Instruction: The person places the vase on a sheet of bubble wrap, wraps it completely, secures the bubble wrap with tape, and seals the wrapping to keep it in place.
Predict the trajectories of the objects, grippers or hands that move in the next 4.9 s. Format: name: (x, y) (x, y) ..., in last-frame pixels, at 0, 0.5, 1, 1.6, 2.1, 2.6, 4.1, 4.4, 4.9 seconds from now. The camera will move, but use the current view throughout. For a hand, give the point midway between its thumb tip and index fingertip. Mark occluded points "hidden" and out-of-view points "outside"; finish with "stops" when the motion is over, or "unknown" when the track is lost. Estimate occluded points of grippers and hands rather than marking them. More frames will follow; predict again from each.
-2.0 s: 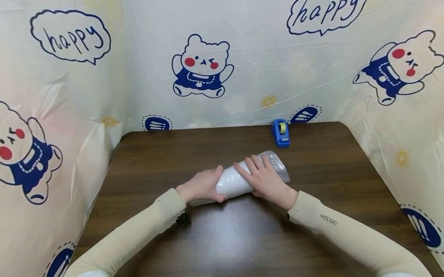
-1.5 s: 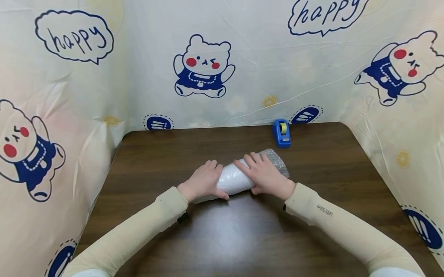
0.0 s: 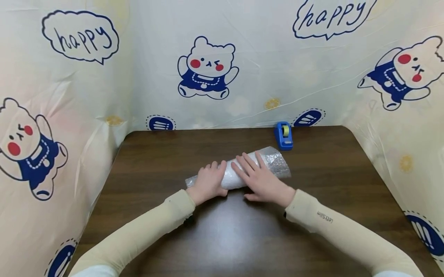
white vase in bubble wrap: (239, 172) (242, 177) (245, 184) (244, 180) (243, 177) (244, 177) (246, 185) (246, 185) (244, 182)
left hand: (219, 179) (222, 184) (224, 190) (225, 185) (224, 184) (226, 181) (228, 189) (229, 189) (228, 184)
right hand: (233, 180) (232, 182) (237, 187) (235, 183) (234, 179) (233, 178) (236, 193) (236, 185) (236, 185)

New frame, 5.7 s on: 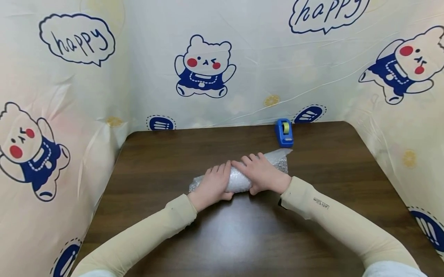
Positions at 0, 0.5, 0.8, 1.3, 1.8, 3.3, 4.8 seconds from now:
right hand: (234, 177) (229, 174) (230, 170) (231, 169) (236, 176) (287, 132) (283, 132)

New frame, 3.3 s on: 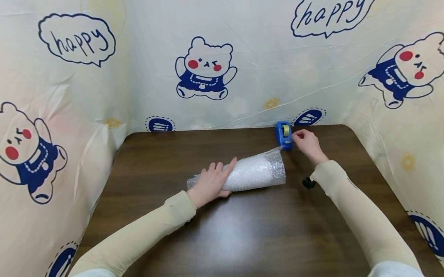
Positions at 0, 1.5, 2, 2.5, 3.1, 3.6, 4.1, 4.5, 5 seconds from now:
right hand: (287, 135) (283, 135) (282, 136) (283, 138) (284, 140) (284, 144) (288, 151) (287, 146) (286, 150)

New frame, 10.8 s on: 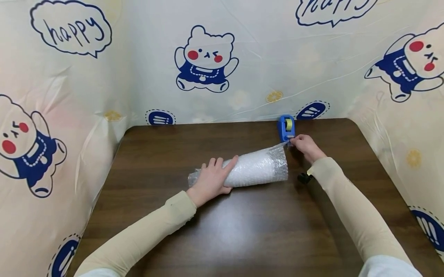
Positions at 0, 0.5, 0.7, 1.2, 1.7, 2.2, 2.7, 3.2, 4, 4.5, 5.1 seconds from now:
strip of clear tape: (290, 138) (289, 139) (290, 138) (291, 126) (259, 133) (237, 145) (235, 150) (238, 157) hidden hidden hidden
right hand: (287, 144) (286, 143) (290, 139) (286, 124) (256, 130) (234, 142) (233, 149) (234, 156) (244, 174) (245, 178) (250, 180)

